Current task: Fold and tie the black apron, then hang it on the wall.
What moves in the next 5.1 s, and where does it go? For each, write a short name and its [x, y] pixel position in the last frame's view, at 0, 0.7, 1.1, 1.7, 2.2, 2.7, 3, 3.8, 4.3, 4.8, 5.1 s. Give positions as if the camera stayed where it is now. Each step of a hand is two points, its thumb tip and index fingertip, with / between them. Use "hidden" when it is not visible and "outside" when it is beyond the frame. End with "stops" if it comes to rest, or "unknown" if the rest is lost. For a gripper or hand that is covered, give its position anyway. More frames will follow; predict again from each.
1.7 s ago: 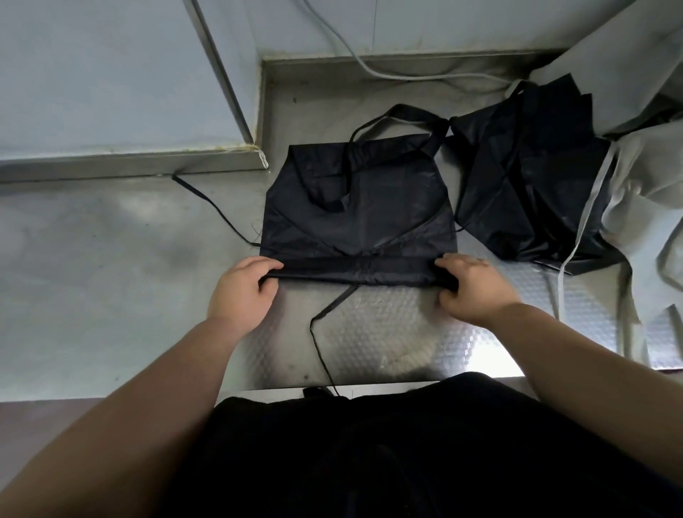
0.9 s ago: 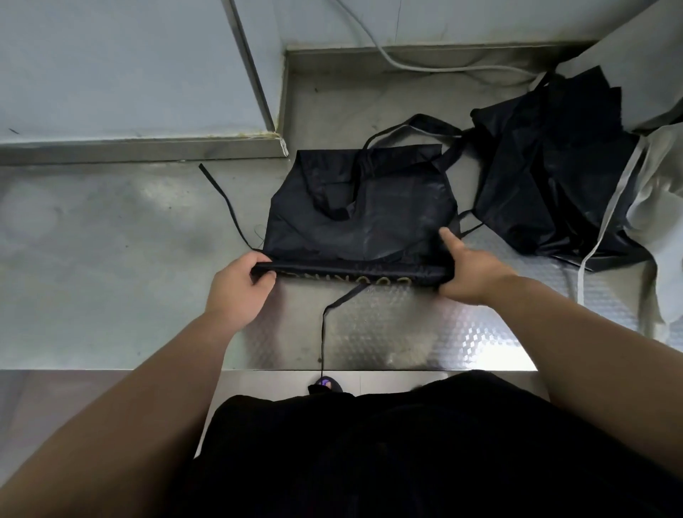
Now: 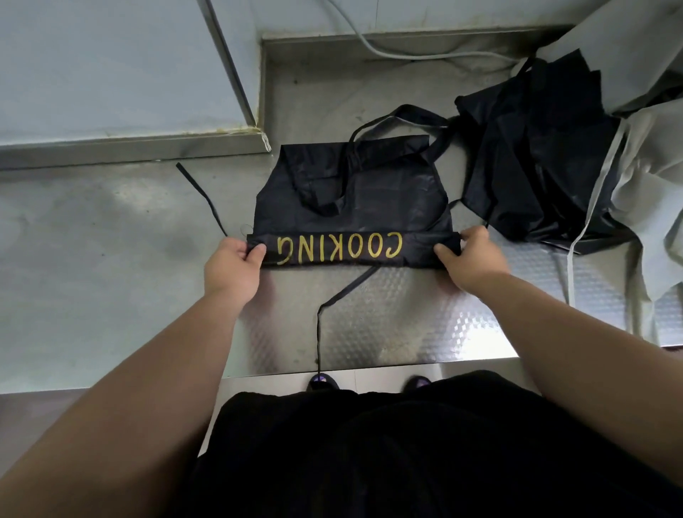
black apron with yellow print: [354, 208] [350, 204] [355, 222] [360, 235] [358, 237] [362, 230] [365, 222] [359, 218] [362, 208] [366, 204] [363, 196]
left hand: [257, 243]/[247, 249] [326, 277]/[320, 233] [315, 256]/[316, 245] [327, 250]/[318, 226] [322, 239]/[321, 187] [329, 209]/[316, 175] [334, 215]/[316, 152] [340, 259]/[348, 257] [337, 245]/[335, 245] [345, 226]/[351, 207] [348, 229]/[349, 211]
right hand: [437, 243]/[462, 235] [389, 261]/[397, 231] [396, 259]/[421, 260] [400, 254]/[403, 242] [408, 260]/[406, 229] [409, 212]/[416, 179] [410, 180]/[421, 131] [414, 265]/[397, 252] [395, 243]/[407, 246] [406, 229]/[401, 213] [391, 225]/[400, 222]

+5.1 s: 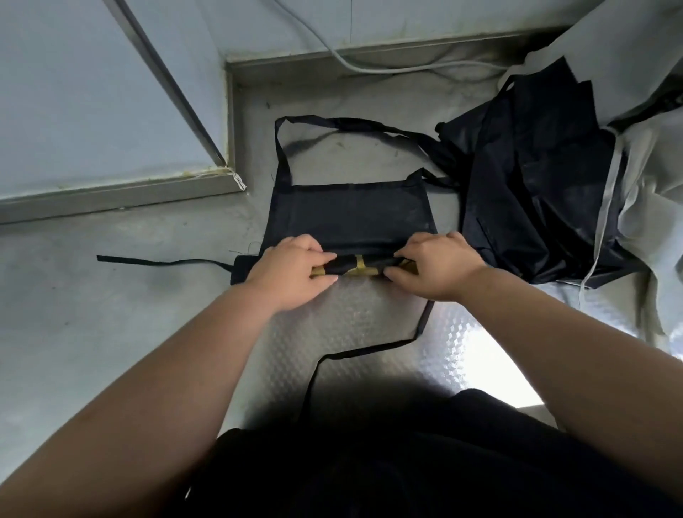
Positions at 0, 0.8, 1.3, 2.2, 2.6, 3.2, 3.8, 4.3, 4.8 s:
black apron with yellow print: [350, 235] [350, 227] [352, 214] [339, 268] [316, 294] [309, 294] [313, 294] [334, 291] [342, 288]
left hand: [337, 274]/[336, 250] [336, 261]/[321, 221] [317, 206]/[303, 201] [339, 289]/[338, 248] [284, 319]/[277, 277] [220, 308]/[162, 307] [264, 306]/[262, 272] [283, 316]/[281, 284] [289, 308]/[280, 281]
right hand: [383, 267]/[392, 258] [386, 247]/[388, 220] [394, 209]/[406, 202] [358, 269]/[357, 239] [350, 302]/[339, 269] [317, 296]/[313, 273] [300, 301]/[313, 278] [349, 280]/[369, 276] [383, 272]/[407, 283]

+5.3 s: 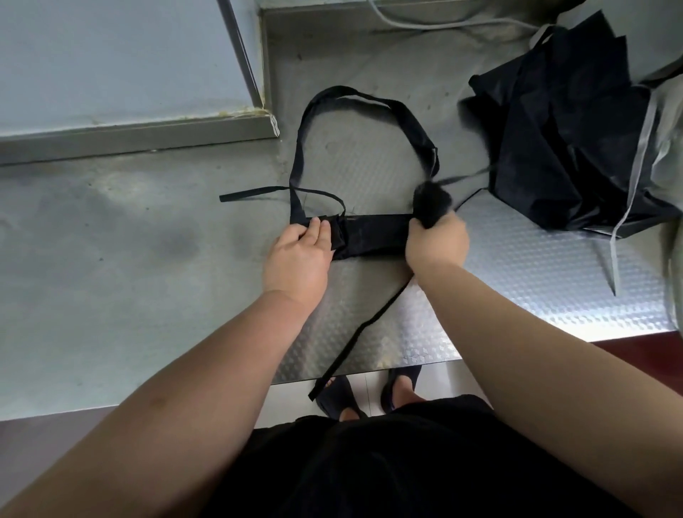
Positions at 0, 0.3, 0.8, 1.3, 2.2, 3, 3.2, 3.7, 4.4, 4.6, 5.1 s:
black apron with yellow print: [369, 235] [357, 239] [356, 241] [359, 242] [353, 240] [352, 244] [348, 247] [352, 245] [347, 245] [352, 243] [355, 239]
left hand: [323, 257]/[316, 228] [327, 261]/[321, 232] [328, 262]/[336, 234] [350, 231]/[348, 208] [337, 196]/[338, 205] [344, 227]/[354, 221] [345, 227]/[353, 219] [344, 229]/[353, 222] [348, 223]/[355, 215] [348, 226]/[354, 218] [341, 221]/[348, 213]
right hand: [416, 221]/[423, 216] [406, 237]/[395, 213] [400, 265]/[383, 237] [366, 222]/[362, 232] [354, 207]/[355, 222] [352, 213]/[369, 237] [339, 225]/[360, 242] [351, 218]/[367, 238] [352, 221]/[367, 243] [355, 224]/[345, 226] [378, 222]/[397, 227]

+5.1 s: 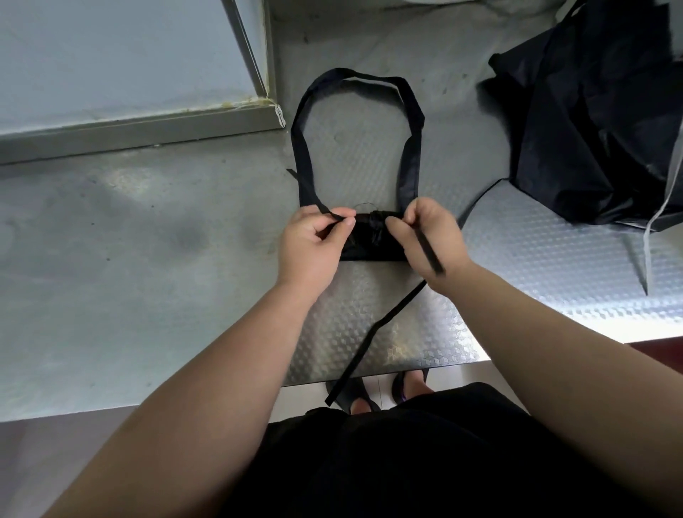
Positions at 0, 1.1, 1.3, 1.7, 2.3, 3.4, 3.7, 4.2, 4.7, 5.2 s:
black apron with yellow print: [365, 237] [358, 227] [354, 222] [363, 221] [372, 228] [366, 232] [364, 238] [354, 246] [350, 257] [351, 262]
left hand: [350, 217]/[358, 209] [311, 216]/[307, 216] [308, 213]/[307, 213] [299, 186]/[312, 196] [363, 223]/[316, 208] [352, 217]/[331, 249] [352, 212]/[350, 204] [339, 215]/[341, 213] [345, 222]/[360, 226] [341, 226]/[350, 231]
right hand: [389, 218]/[410, 223] [421, 222]/[404, 213] [412, 237]/[404, 200] [403, 206]/[404, 217] [394, 224]/[392, 225] [383, 202]/[383, 202] [373, 213]/[364, 215] [356, 215]/[359, 232] [348, 222]/[344, 221] [347, 222]/[345, 226]

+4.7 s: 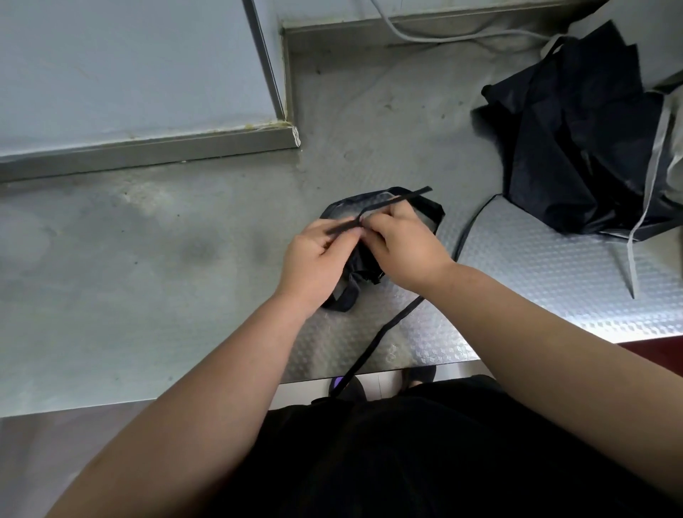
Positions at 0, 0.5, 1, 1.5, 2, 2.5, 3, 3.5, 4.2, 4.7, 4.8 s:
black apron with yellow print: [361, 260] [362, 263] [360, 264] [365, 264] [367, 266] [366, 268] [366, 251] [360, 230] [354, 218] [360, 223] [360, 223]
left hand: [357, 228]/[370, 230] [353, 231]/[361, 235] [362, 231]/[366, 224] [356, 233]/[368, 226] [360, 235]/[370, 219] [365, 231]/[374, 224] [368, 221]/[375, 211] [348, 212]/[353, 204] [311, 215]/[321, 217] [328, 212]/[336, 213] [327, 212]/[335, 213]
right hand: [359, 228]/[355, 228] [359, 227]/[356, 232] [358, 230]/[353, 235] [349, 230]/[381, 248] [361, 224]/[370, 252] [359, 243]/[395, 251] [371, 225]/[369, 227] [375, 194]/[378, 194] [399, 196]/[399, 190] [367, 193]/[373, 215] [365, 197]/[370, 213]

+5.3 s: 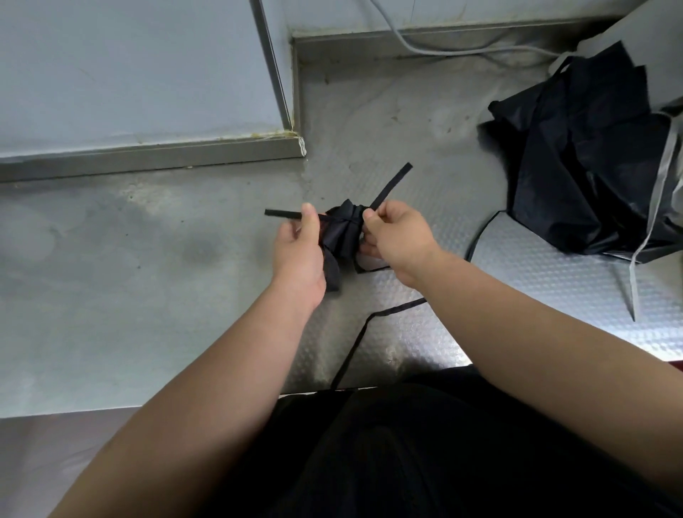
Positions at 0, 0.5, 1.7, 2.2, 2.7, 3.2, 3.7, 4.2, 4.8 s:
black apron with yellow print: [341, 230] [345, 229] [355, 264] [361, 270] [366, 270] [367, 268] [359, 271] [325, 249] [369, 254]
left hand: [310, 203]/[321, 219] [337, 217]/[344, 208] [351, 241]/[352, 228] [351, 247]/[351, 243] [355, 246]/[359, 240] [344, 256]/[349, 256] [323, 264]/[328, 266] [318, 235]/[314, 233] [354, 240]/[318, 167]
right hand: [366, 210]/[372, 224] [363, 212]/[362, 229] [360, 221]/[358, 226] [365, 238]/[362, 243] [370, 238]/[364, 257] [385, 245]/[375, 242] [385, 246]/[384, 257] [354, 264]/[357, 231] [357, 189]/[342, 192]

